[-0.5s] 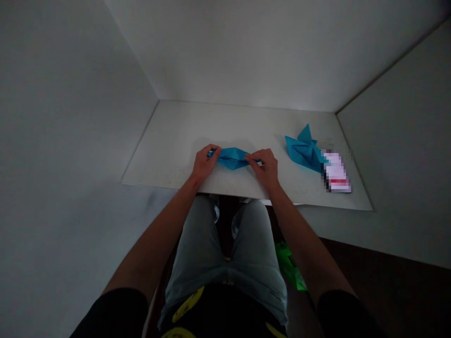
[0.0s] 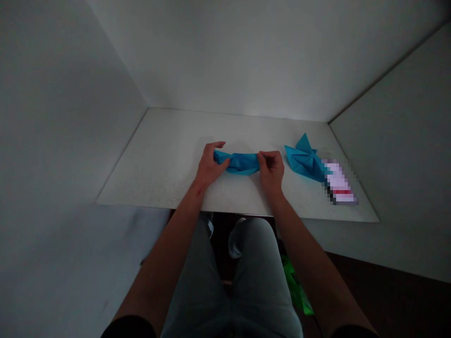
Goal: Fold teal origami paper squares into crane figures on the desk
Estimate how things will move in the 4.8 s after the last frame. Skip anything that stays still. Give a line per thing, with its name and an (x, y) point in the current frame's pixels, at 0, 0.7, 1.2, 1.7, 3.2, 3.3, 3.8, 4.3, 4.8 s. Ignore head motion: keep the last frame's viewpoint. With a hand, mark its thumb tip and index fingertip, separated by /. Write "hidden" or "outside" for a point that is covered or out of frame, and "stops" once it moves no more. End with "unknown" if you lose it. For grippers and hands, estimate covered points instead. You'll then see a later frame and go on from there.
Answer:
teal origami paper: (240, 163) (237, 154) (244, 162) (241, 156) (242, 155) (242, 156) (248, 159) (231, 147) (246, 143)
left hand: (229, 159)/(224, 143) (218, 144)/(218, 149) (237, 162)/(238, 153) (231, 156)/(238, 153) (224, 157)/(231, 153) (229, 160)/(236, 156) (233, 163)/(240, 159) (218, 153)/(210, 138) (223, 158)/(226, 152)
right hand: (259, 153)/(260, 155) (254, 157)/(260, 155) (261, 158)/(267, 148) (259, 153)/(262, 153) (237, 167)/(236, 162) (234, 169)/(232, 163) (229, 172)/(226, 171) (232, 174)/(230, 172) (260, 156)/(262, 154)

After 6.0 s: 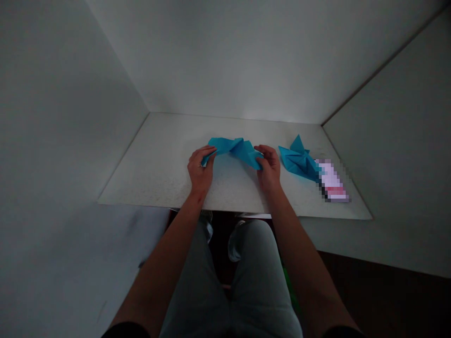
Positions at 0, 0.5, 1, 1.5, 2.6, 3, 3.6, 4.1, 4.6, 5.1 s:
teal origami paper: (235, 148) (233, 145) (234, 150) (240, 166) (222, 161) (206, 173) (205, 177) (204, 176) (203, 178) (197, 171)
left hand: (215, 151)/(216, 150) (209, 152)/(209, 151) (193, 149)/(198, 151) (206, 157)/(217, 150) (186, 148)/(182, 156) (189, 160)/(175, 147) (213, 184)/(210, 162) (214, 185)/(210, 161) (201, 173)/(190, 154) (186, 171)/(162, 160)
right hand: (255, 157)/(257, 148) (269, 154)/(269, 147) (265, 156)/(266, 147) (271, 157)/(277, 146) (270, 152)/(276, 146) (245, 161)/(244, 154) (232, 169)/(234, 157) (232, 162)/(234, 151) (216, 168)/(224, 152) (252, 163)/(260, 149)

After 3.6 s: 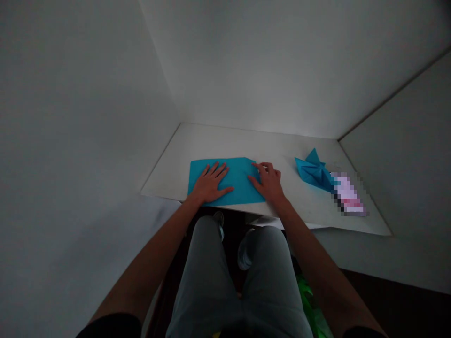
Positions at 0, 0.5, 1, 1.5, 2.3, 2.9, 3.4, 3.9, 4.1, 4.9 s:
teal origami paper: (227, 180) (225, 180) (223, 182) (217, 176) (172, 169) stops
teal origami paper: (311, 174) (311, 174) (311, 174) (311, 174) (296, 173) (254, 188) (261, 186) (257, 185) (257, 186) (256, 182)
left hand: (231, 188)/(229, 168) (232, 188)/(229, 167) (221, 177)/(211, 160) (207, 174)/(187, 163) (195, 174)/(181, 165) (235, 178)/(236, 168) (236, 183)/(247, 181) (239, 183)/(242, 174) (237, 181)/(240, 179) (232, 171)/(228, 171)
right hand: (249, 175)/(252, 165) (249, 169)/(251, 159) (234, 173)/(241, 160) (268, 171)/(276, 159) (295, 186)/(289, 181) (261, 188)/(257, 184) (270, 184)/(267, 175) (270, 185)/(266, 174) (270, 185)/(267, 175) (261, 183)/(267, 173)

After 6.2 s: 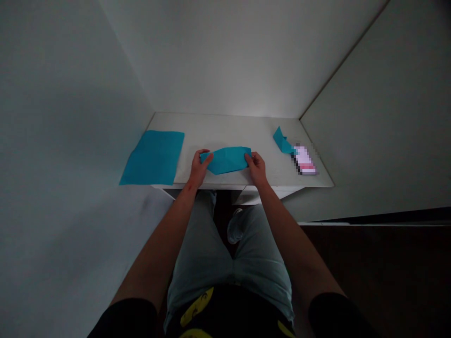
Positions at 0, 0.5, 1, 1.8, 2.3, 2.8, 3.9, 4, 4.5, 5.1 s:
left hand: (211, 154)/(206, 153) (224, 166)/(219, 158) (214, 155)/(208, 151) (214, 154)/(208, 157) (204, 150)/(201, 157) (196, 148)/(196, 146) (205, 151)/(203, 149) (204, 150)/(203, 149) (223, 169)/(217, 160) (220, 194)/(219, 179)
right hand: (245, 155)/(247, 161) (253, 151)/(254, 157) (243, 158)/(246, 159) (247, 157)/(247, 159) (250, 155)/(253, 160) (250, 153)/(252, 154) (246, 156)/(248, 164) (249, 155)/(251, 164) (250, 152)/(252, 159) (248, 153)/(249, 151)

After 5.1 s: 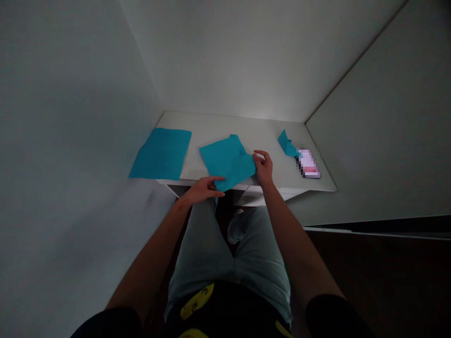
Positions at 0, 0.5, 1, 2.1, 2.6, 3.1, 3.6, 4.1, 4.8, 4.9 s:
teal origami paper: (228, 162) (223, 152) (162, 138) (164, 153) (169, 152) stops
teal origami paper: (288, 146) (288, 146) (288, 146) (288, 146) (287, 145) (234, 159) (237, 160) (236, 159) (241, 157) (241, 158)
left hand: (224, 193)/(223, 178) (199, 146)/(199, 153) (145, 107)/(137, 114) (190, 153)/(185, 145) (187, 152)/(188, 148) (224, 158)/(219, 144) (223, 163)/(228, 162) (223, 163)/(227, 155) (229, 165)/(228, 166) (230, 166)/(229, 169)
right hand: (253, 154)/(254, 152) (270, 149)/(259, 152) (265, 149)/(257, 154) (256, 153)/(252, 158) (287, 152)/(292, 148) (249, 166)/(242, 165) (250, 160)/(246, 158) (251, 161)/(250, 155) stops

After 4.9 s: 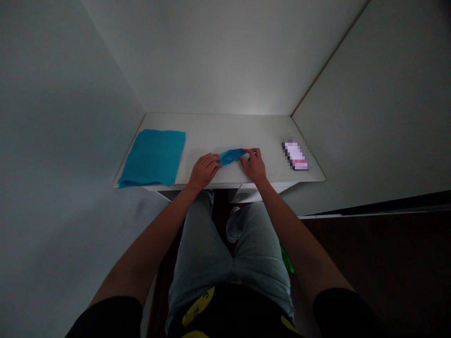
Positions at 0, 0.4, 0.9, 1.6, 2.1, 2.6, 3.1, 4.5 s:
teal origami paper: (231, 157) (228, 166) (227, 159) (237, 155) (233, 155) (233, 164) (238, 157) (245, 152)
left hand: (221, 166)/(220, 169) (227, 153)/(224, 155) (211, 138)/(208, 142) (228, 164)/(221, 154) (220, 153)/(220, 154) (225, 148)/(231, 150) (230, 143)/(237, 146) (229, 137)/(225, 142)
right hand: (241, 157)/(242, 150) (238, 158)/(237, 152) (246, 155)/(239, 165) (256, 148)/(258, 159) (248, 152)/(250, 154) (240, 159)/(243, 165) (249, 153)/(249, 161) (261, 148)/(259, 155)

